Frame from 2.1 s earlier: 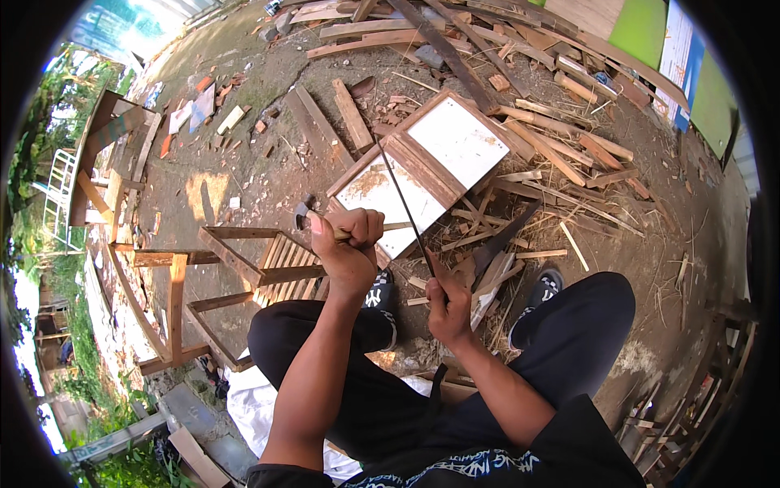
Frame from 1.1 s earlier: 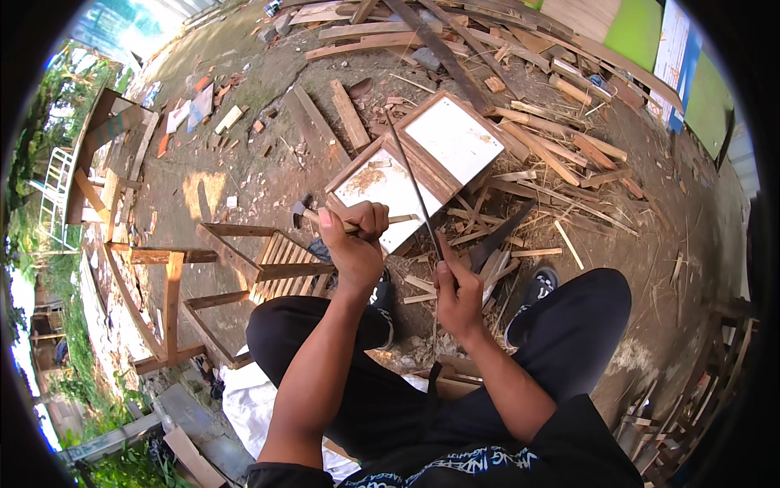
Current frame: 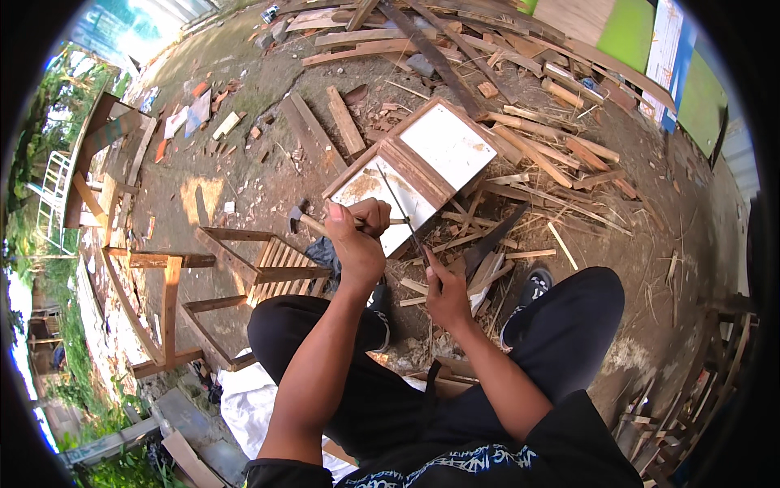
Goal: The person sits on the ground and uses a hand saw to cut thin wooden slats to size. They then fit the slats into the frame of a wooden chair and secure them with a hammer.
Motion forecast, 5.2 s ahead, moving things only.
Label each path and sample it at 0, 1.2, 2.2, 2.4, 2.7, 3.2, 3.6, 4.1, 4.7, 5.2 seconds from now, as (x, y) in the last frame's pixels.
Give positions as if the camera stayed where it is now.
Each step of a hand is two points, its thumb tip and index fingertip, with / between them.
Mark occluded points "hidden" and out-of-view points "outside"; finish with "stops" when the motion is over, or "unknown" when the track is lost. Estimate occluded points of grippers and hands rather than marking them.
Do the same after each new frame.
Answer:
thin wooden slat: (378, 222) (370, 224) (369, 226) (369, 226) (372, 227) (372, 225) (370, 226) (367, 227) stops
machete with wooden handle: (408, 223) (411, 225) (411, 224) (409, 228) (407, 229) (411, 227) (409, 229) (421, 212) (410, 231) (407, 225)
left hand: (321, 206)/(359, 234) (302, 210)/(342, 240) (303, 213)/(345, 242) (308, 213)/(347, 240) stops

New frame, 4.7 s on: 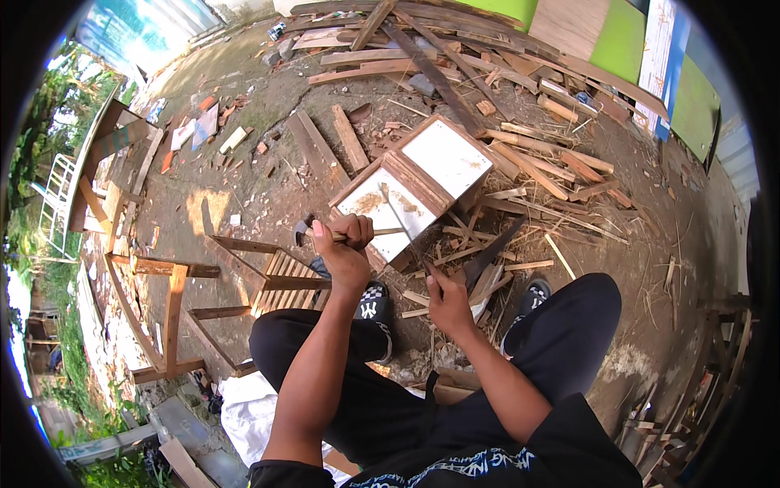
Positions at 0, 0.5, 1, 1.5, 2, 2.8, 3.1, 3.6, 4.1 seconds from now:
thin wooden slat: (370, 233) (369, 236) (369, 235) (323, 227) (340, 229) (472, 258) (372, 372) outside (234, 189)
machete with wooden handle: (412, 242) (409, 236) (411, 246) (409, 204) (400, 240) stops
left hand: (305, 220)/(343, 248) (309, 221)/(346, 250) (306, 221)/(344, 249) (218, 224)/(260, 247) (233, 216)/(262, 241) (355, 233)/(370, 235) (262, 372)/(271, 361) outside (182, 401)/(185, 391)
right hand: (432, 276)/(430, 256) (428, 280)/(425, 258) (430, 283)/(427, 267) (423, 245)/(430, 224) (441, 234)/(433, 208) (590, 280)/(594, 271) (574, 343)/(580, 331) (283, 476)/(265, 465) (297, 223)/(295, 223)

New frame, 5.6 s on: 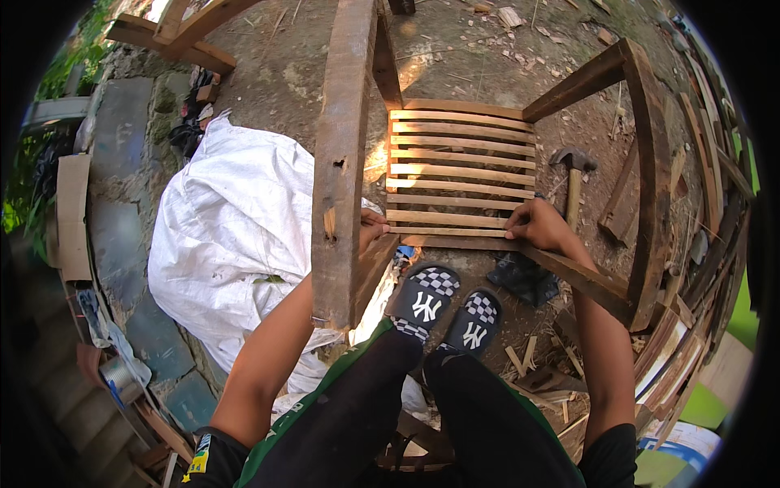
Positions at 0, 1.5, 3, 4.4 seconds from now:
thin wooden slat: (447, 231) (467, 229) (458, 231) (457, 206)
left hand: (391, 227)/(385, 222) (388, 223)/(384, 225) (387, 229)/(378, 232) (389, 198)/(386, 179)
right hand: (511, 235)/(510, 227) (538, 224)/(536, 230) (528, 232)/(533, 233) (526, 210)/(527, 204)

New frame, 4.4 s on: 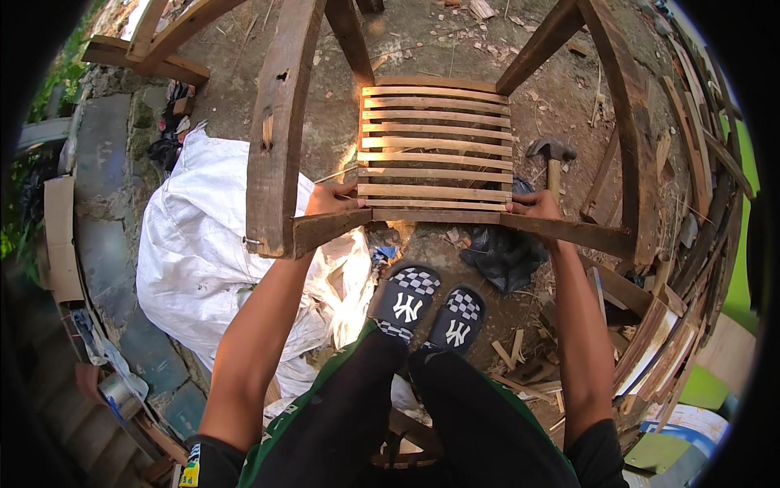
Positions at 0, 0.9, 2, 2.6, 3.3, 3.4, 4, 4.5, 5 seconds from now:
thin wooden slat: (434, 204) (438, 188) (471, 153) (455, 155) (456, 160) (458, 165) (418, 204) stops
left hand: (365, 200)/(361, 181) (368, 184)/(365, 172) (394, 168)/(389, 155) (372, 165)/(369, 150) (378, 164)/(375, 150) (378, 172)/(370, 150) (344, 206)/(339, 182) (346, 249)/(341, 255) (442, 220)/(445, 211)
right hand: (505, 204)/(506, 197) (524, 211)/(516, 217) (485, 186)/(481, 167) (417, 190)/(421, 181) (446, 206)/(447, 200) (459, 216)/(461, 212) (530, 219)/(530, 219) (492, 251)/(489, 253) (473, 248)/(475, 246)

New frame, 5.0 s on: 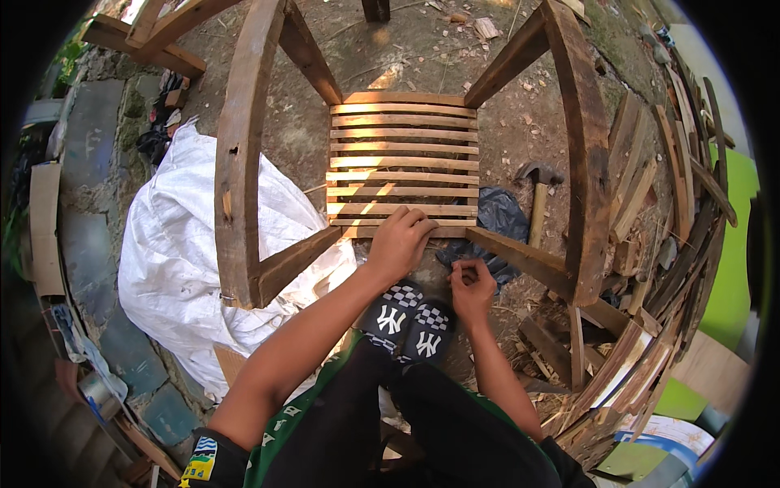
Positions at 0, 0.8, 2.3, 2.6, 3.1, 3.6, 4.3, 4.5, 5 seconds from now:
left hand: (429, 236)/(432, 227) (426, 231)/(435, 222) (425, 236)/(436, 223) (438, 231)/(447, 217) (445, 230)/(450, 221) (449, 229)/(451, 221) (458, 227)/(465, 218) stops
right hand: (456, 264)/(458, 262) (508, 195)/(510, 190) (478, 228)/(478, 220) (476, 223)/(477, 216) (475, 222)/(476, 218) (478, 226)/(479, 221) stops

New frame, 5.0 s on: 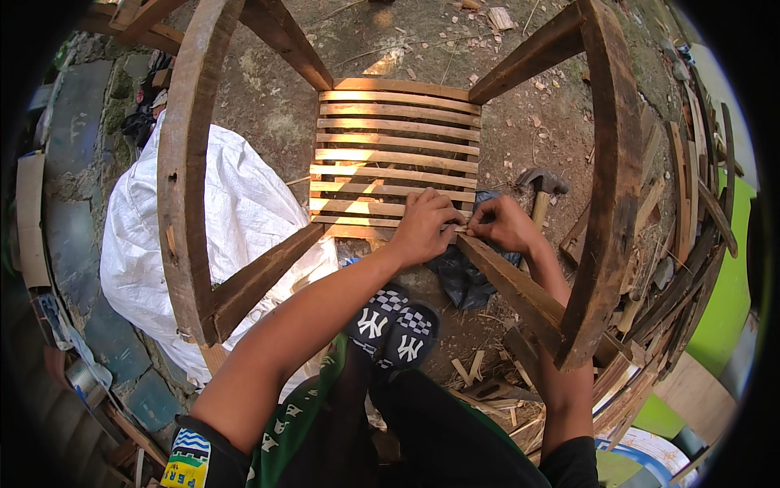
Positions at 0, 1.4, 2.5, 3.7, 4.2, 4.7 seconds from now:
claw hammer with wooden handle: (541, 205) (541, 205) (541, 205) (541, 205) (544, 207) (518, 220)
right hand: (472, 232)/(474, 230) (479, 224)/(481, 225) (474, 231)/(475, 228) (505, 192)/(520, 209) (534, 207)/(552, 207) (515, 226)/(518, 217)

